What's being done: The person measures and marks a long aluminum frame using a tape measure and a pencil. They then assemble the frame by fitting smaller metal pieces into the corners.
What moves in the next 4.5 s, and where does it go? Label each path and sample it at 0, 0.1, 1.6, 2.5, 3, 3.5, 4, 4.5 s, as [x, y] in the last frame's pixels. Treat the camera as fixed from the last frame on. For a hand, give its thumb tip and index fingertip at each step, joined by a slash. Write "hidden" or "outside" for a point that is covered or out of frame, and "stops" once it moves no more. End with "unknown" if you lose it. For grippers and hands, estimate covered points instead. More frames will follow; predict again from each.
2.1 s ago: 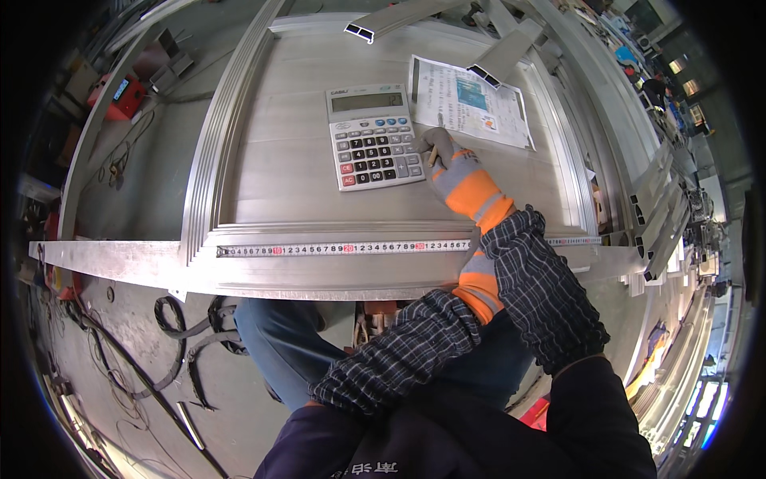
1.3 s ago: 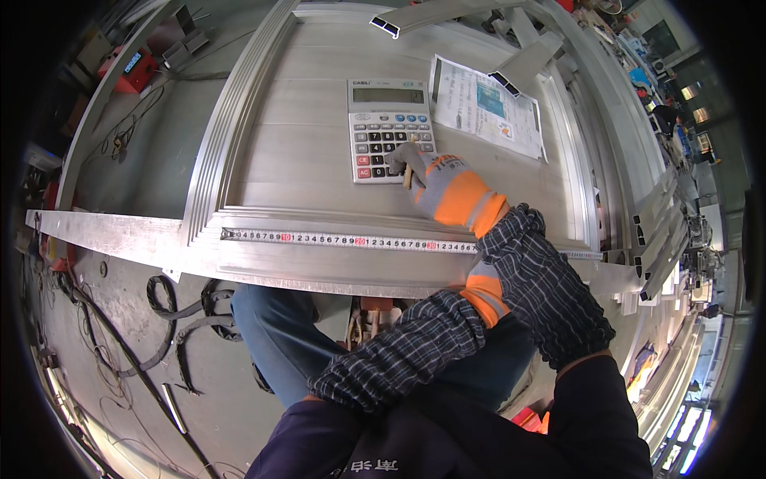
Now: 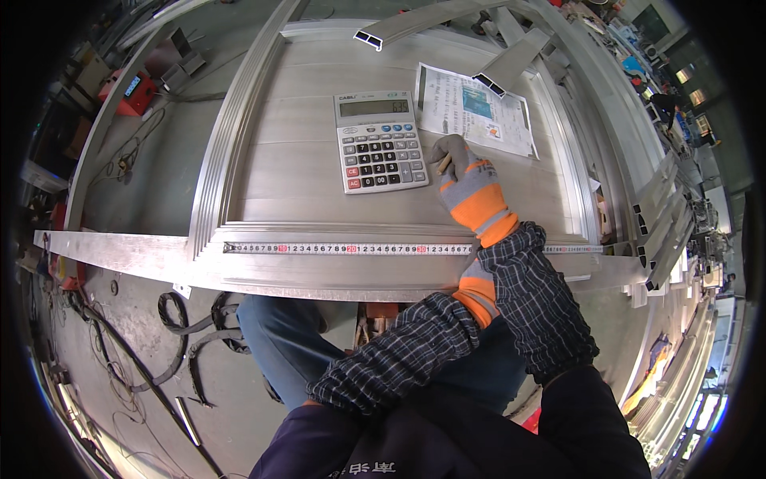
white measuring tape strip: [457, 249] [457, 249] [409, 223] [402, 226] [396, 229] [450, 230] [458, 229] [449, 225]
wooden pencil: [444, 163] [450, 157] [438, 226] [436, 226] [428, 224] [385, 278] [562, 278] [501, 273]
left hand: [506, 263]/[515, 252] [510, 265]/[523, 256] [382, 284]/[341, 245] [423, 291]/[412, 254] [259, 250]/[243, 216] [250, 248]/[249, 219] [246, 248]/[245, 220] [240, 250]/[238, 221]
right hand: [433, 172]/[439, 150] [441, 160]/[439, 142] [418, 236]/[425, 220] [425, 235]/[420, 225] [416, 242]/[416, 219] [376, 299]/[374, 276] [551, 278]/[566, 263] [483, 288]/[495, 257]

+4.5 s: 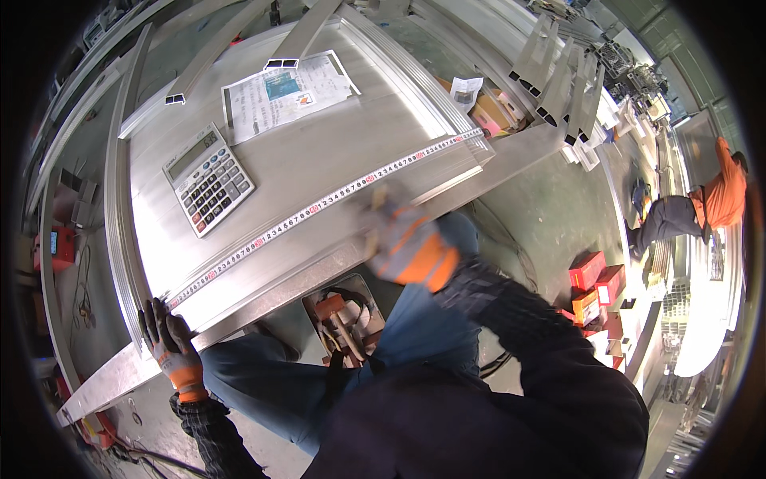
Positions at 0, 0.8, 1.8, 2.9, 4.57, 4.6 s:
white measuring tape strip: [326, 202] [285, 225] [290, 229] [261, 247] stops
wooden pencil: [376, 220] [376, 164] [392, 171] [253, 223] [263, 190] [264, 190]
left hand: [169, 322]/[159, 300] [153, 314]/[145, 306] [162, 317]/[158, 309] [158, 320]/[157, 314] stops
right hand: [369, 243]/[358, 209] [359, 177]/[356, 156] [372, 185]/[369, 167] [243, 225]/[233, 207] [251, 196]/[243, 184] [251, 197]/[243, 186]

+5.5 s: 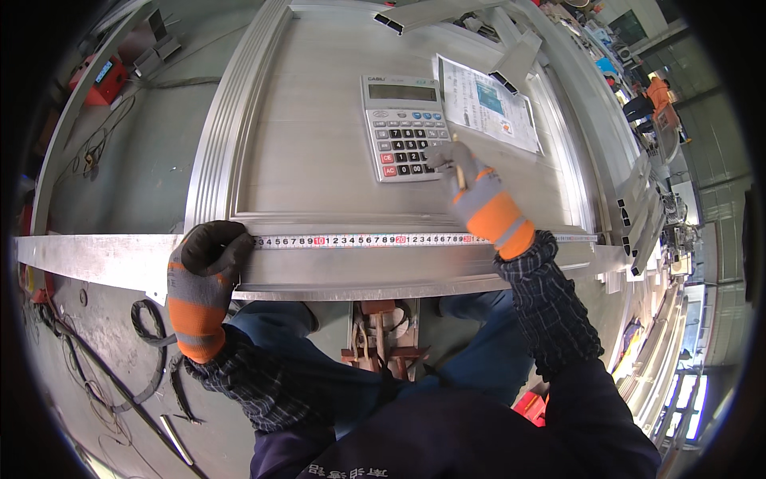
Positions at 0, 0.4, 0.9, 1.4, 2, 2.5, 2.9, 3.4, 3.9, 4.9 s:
wooden pencil: [460, 171] [450, 164] [452, 180] [464, 166] [370, 282] [347, 289] [340, 289] [335, 288] stops
right hand: [440, 174]/[435, 154] [440, 162]/[437, 151] [446, 185]/[440, 168] [451, 165]/[445, 150] [358, 288]/[349, 256] [327, 292]/[324, 279] [318, 294]/[316, 284] stops

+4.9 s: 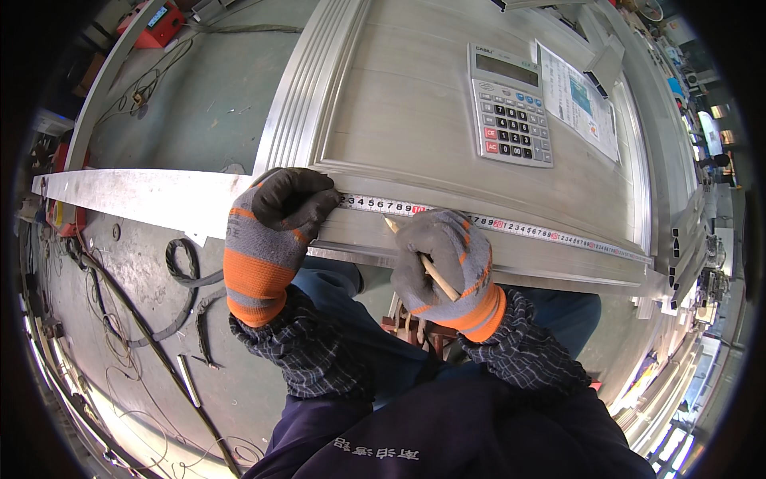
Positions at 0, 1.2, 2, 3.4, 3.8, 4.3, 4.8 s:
white measuring tape strip: [570, 241] [574, 241] [572, 239] [585, 244] [547, 235] [581, 245] [592, 244]
wooden pencil: [423, 259] [568, 175] [524, 153] [564, 172] [576, 241] [531, 273] [523, 286]
left hand: [328, 199]/[326, 187] [317, 195]/[318, 187] [316, 198]/[317, 189] [317, 194]/[318, 186] [328, 196]/[319, 180] [369, 201]/[360, 169] [437, 216]/[444, 194]
right hand: [406, 259]/[405, 248] [555, 178]/[550, 158] [514, 171]/[511, 140] [557, 179]/[560, 162] [555, 235]/[560, 202] [515, 272]/[524, 247] [503, 280]/[513, 266]

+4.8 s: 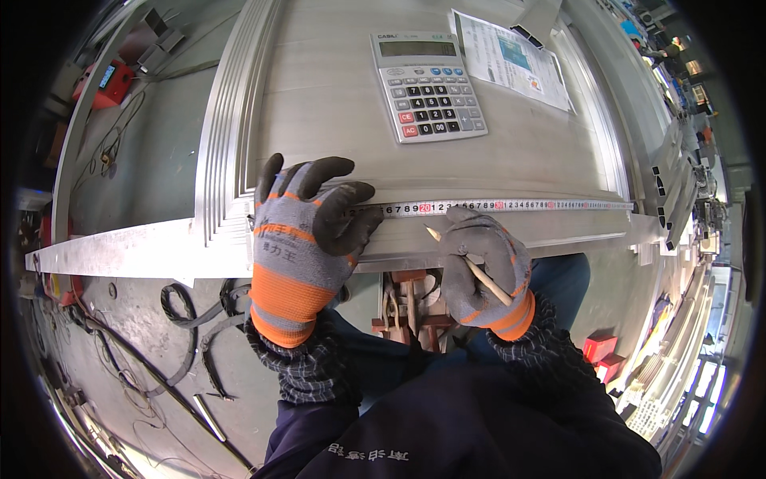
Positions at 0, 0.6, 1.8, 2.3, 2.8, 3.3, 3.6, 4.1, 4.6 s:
white measuring tape strip: [531, 205] [530, 205] [529, 204] [530, 204] [530, 203] [535, 206] [516, 207] [509, 208] [494, 208]
wooden pencil: [469, 265] [454, 264] [448, 260] [448, 260] [449, 261] [480, 260] [523, 157] [482, 148] [496, 159]
left hand: [363, 215]/[363, 192] [364, 222]/[368, 205] stops
right hand: [449, 263]/[450, 247] [429, 265]/[435, 247] [418, 265]/[427, 241] [419, 260]/[430, 244] [423, 261]/[430, 246] [456, 251]/[461, 245] [508, 155]/[496, 134] [474, 166]/[469, 124] [488, 166]/[471, 143]

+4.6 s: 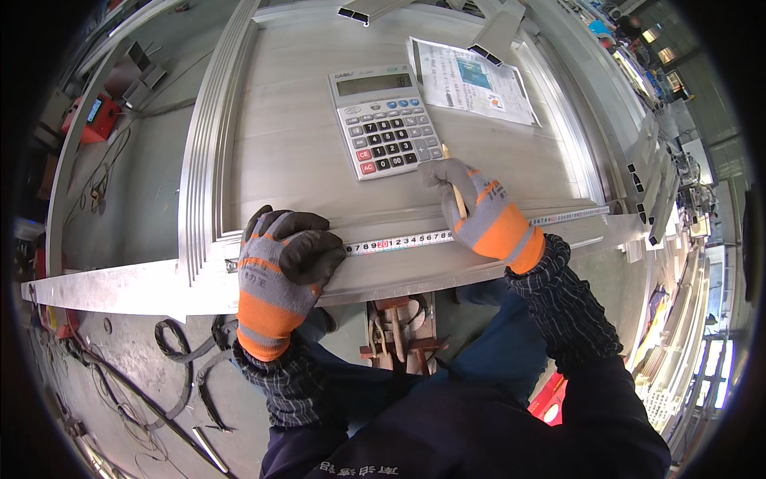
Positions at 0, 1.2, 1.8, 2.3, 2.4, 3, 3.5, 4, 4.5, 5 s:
white measuring tape strip: [448, 236] [490, 228] [480, 230] [481, 229] [481, 230] [479, 229] [490, 228] stops
wooden pencil: [455, 184] [468, 153] [490, 175] [513, 221] [513, 222] [510, 221] [496, 272] [480, 276] stops
left hand: [330, 256]/[332, 244] [332, 258]/[334, 244] [329, 255]/[331, 242] [326, 250]/[328, 238] [331, 250]/[328, 238] [406, 238]/[407, 225] [404, 241]/[409, 231] [402, 245]/[407, 233] stops
right hand: [448, 193]/[428, 172] [450, 164]/[450, 132] [476, 179]/[467, 160] [486, 230]/[492, 214] [487, 228]/[494, 215] [484, 228]/[492, 210] [480, 272]/[483, 259] [465, 274]/[469, 262] stops

